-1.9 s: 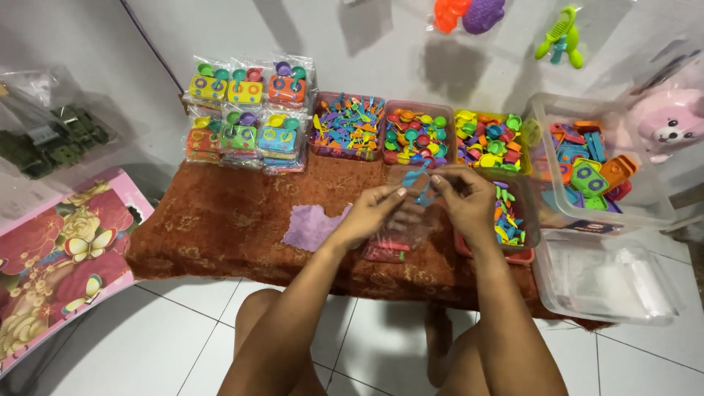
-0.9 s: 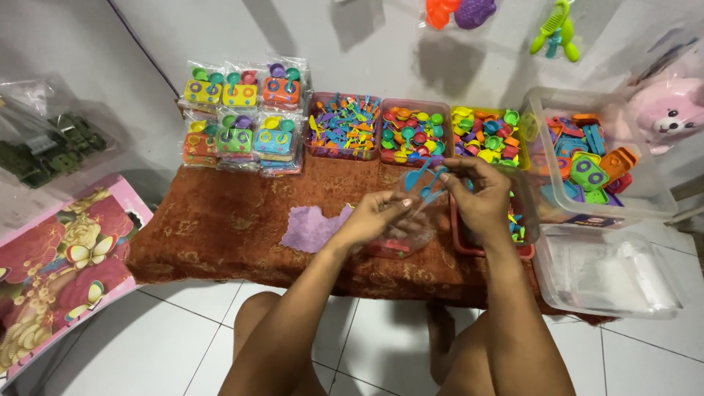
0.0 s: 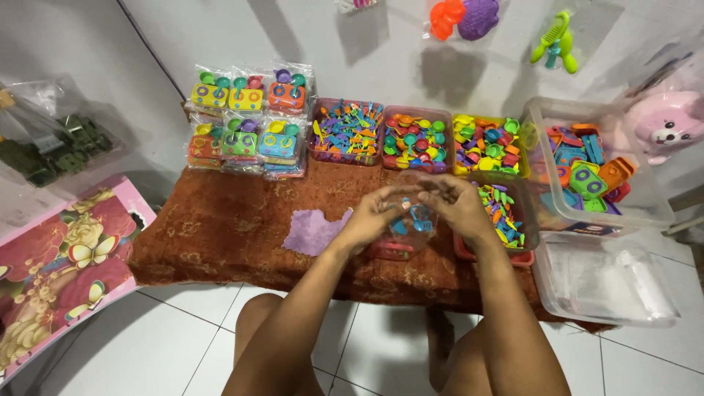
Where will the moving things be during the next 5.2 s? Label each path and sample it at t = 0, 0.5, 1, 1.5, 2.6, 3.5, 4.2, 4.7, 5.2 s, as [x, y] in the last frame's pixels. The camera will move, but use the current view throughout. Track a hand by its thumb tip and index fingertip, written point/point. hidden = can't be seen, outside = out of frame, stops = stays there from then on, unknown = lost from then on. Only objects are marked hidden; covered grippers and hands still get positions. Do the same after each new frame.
clear plastic bag: [405, 216] [400, 200] [408, 199] [410, 196] [411, 201] [410, 197] [406, 178] [418, 185] [423, 184]
red toy stove: [392, 250] [394, 231] [398, 241] [402, 240] [399, 248] [401, 237] [407, 227] [411, 238] [408, 239]
blue toy utensils: [411, 221] [404, 203] [414, 187] [412, 187] [418, 201] [415, 205] [408, 188] [414, 194] [418, 196]
left hand: [408, 206]/[410, 190] [399, 194]/[401, 184] [411, 213]/[408, 203] [412, 207]/[410, 196] [413, 214]/[413, 206] [406, 198]/[410, 196] [413, 211]/[406, 185] [413, 218]/[415, 204] [415, 210]/[416, 202]
right hand: [418, 197]/[424, 173] [416, 213]/[419, 189] [426, 195]/[430, 183] [433, 186]/[438, 169] [437, 179]/[439, 173] [427, 185]/[435, 170] [416, 204]/[423, 185] [425, 193]/[432, 174] [433, 182]/[440, 174]

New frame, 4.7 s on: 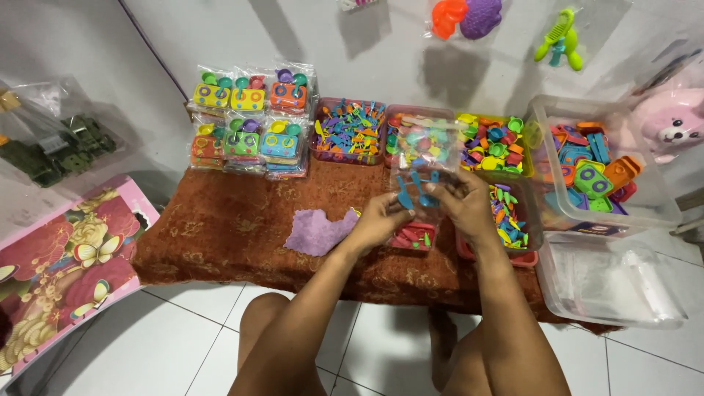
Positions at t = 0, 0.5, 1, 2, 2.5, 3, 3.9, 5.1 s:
blue toy utensils: [416, 190] [420, 193] [419, 195] [419, 198] [417, 198] [422, 195] [423, 205] [424, 201]
right hand: [427, 189]/[434, 170] [435, 178]/[442, 170] [435, 182]/[442, 172] [435, 177]/[441, 169] [435, 179]/[440, 178] [442, 174]/[448, 170] [434, 180]/[439, 170] [430, 183]/[439, 174]

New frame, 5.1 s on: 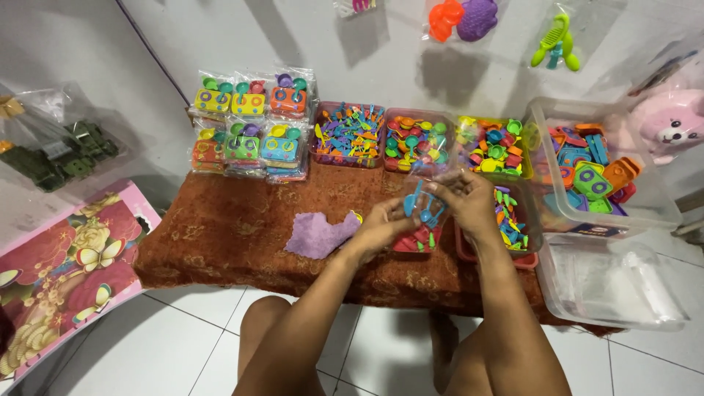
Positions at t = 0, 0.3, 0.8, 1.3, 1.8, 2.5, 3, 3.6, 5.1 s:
clear plastic bag: [425, 187] [423, 181] [416, 181] [419, 184] [425, 188] [423, 187] [418, 177] [388, 187] [416, 229]
red toy stove: [415, 240] [415, 232] [414, 230] [418, 232] [416, 235] [416, 228] [413, 217] [386, 213] [396, 254]
blue toy utensils: [424, 205] [423, 198] [412, 195] [418, 199] [420, 207] [420, 220] [412, 215] [382, 202] hidden
left hand: [423, 225]/[422, 205] [416, 219]/[420, 208] [413, 217]/[410, 211] [415, 219]/[416, 211] [409, 222]/[418, 216] [412, 202]/[420, 205] [422, 226]/[397, 183] [376, 184]/[382, 178] [411, 237]/[416, 222]
right hand: [430, 187]/[439, 178] [441, 179]/[443, 171] [433, 188]/[435, 182] [436, 192]/[438, 176] [429, 192]/[437, 179] [437, 188]/[439, 171] [438, 183]/[441, 178] [433, 172]/[431, 171] [450, 179]/[459, 170]

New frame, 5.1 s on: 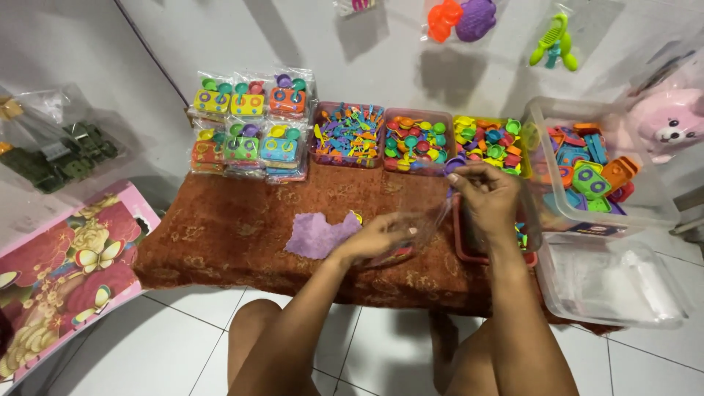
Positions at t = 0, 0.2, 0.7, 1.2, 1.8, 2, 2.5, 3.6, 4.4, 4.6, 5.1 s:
clear plastic bag: [416, 229] [417, 217] [417, 217] [411, 221] [411, 221] [411, 219] [407, 203] [419, 194] [345, 157] [339, 155] [344, 161]
red toy stove: [396, 254] [399, 250] [406, 241] [398, 248] [398, 250] [400, 249] [399, 229] [412, 227] [351, 186] [345, 185] [352, 193]
purple toy pan: [454, 167] [445, 173] [443, 173] [438, 175] [425, 200] [422, 222] [412, 203] [425, 216] [356, 168] [345, 165] [359, 174]
left hand: [411, 237]/[416, 222] [417, 235]/[424, 222] [417, 215]/[418, 209] [417, 213]/[413, 205] [417, 214]/[416, 206] [413, 208]/[413, 202] [405, 197]/[402, 184] [406, 233]/[408, 213] [352, 191]/[344, 174] [347, 187]/[336, 172] [349, 197]/[348, 175]
right hand: [450, 179]/[459, 170] [439, 183]/[449, 175] [434, 186]/[444, 172] [427, 187]/[440, 176] [427, 186]/[431, 189] [427, 186]/[431, 185] [413, 204]/[417, 196] [436, 182]/[433, 173] [360, 226]/[360, 221] [343, 236]/[334, 230] [352, 221]/[351, 218]

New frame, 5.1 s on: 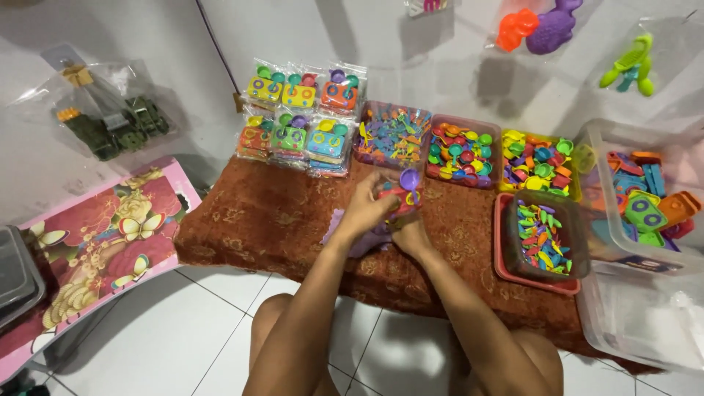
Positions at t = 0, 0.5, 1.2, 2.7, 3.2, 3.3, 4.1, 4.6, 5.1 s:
clear plastic bag: [396, 165] [439, 209] [484, 307] [489, 337] [488, 343] [479, 349] [476, 356] [474, 346] [483, 372]
red toy stove: [399, 198] [424, 248] [450, 352] outside outside outside outside outside outside
purple toy pan: [409, 179] [438, 230] [471, 339] [491, 379] [485, 392] [489, 391] outside outside outside
yellow toy pot: hidden [465, 201] [551, 269] [468, 370] [463, 382] [462, 386] outside outside outside
left hand: [397, 202]/[398, 179] [425, 235]/[429, 220] [450, 337]/[458, 310] [469, 379]/[472, 328] [466, 395]/[466, 352] [467, 395]/[466, 351] [442, 383]/[448, 369] [424, 366]/[414, 338] [441, 389]/[439, 371]
right hand: [389, 224]/[387, 220] [469, 201]/[467, 201] [527, 269]/[546, 258] [574, 332]/[622, 268] [479, 352]/[481, 338] [488, 355]/[487, 338] [487, 376]/[493, 369] [498, 377]/[522, 362] outside/[503, 389]

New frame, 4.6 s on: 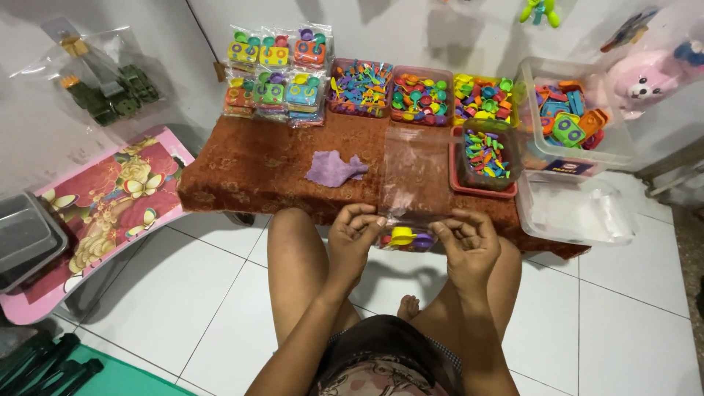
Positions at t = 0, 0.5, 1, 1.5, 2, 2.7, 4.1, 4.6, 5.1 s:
clear plastic bag: [412, 192] [413, 192] [410, 227] [401, 230] [407, 214] [300, 127] [270, 69] stops
red toy stove: [405, 242] [406, 240] [408, 243] [394, 246] [406, 231] [305, 141] [266, 77] stops
purple toy pan: [422, 239] [421, 238] [424, 238] [416, 236] [423, 208] [306, 118] [284, 60] stops
yellow toy pot: [401, 235] [400, 232] [403, 233] [392, 226] [400, 207] [286, 117] [271, 58] stops
left hand: [382, 223]/[375, 208] [392, 226]/[389, 211] [389, 222]/[390, 217] [385, 208]/[380, 189] [399, 228]/[391, 206] [279, 141]/[273, 129] unknown
right hand: [437, 225]/[453, 212] [427, 229]/[435, 220] [432, 227]/[437, 214] [406, 244]/[416, 224] [421, 222]/[429, 204] [390, 253]/[388, 249] [450, 203]/[448, 195] [542, 161]/[545, 156] [551, 132]/[558, 129]

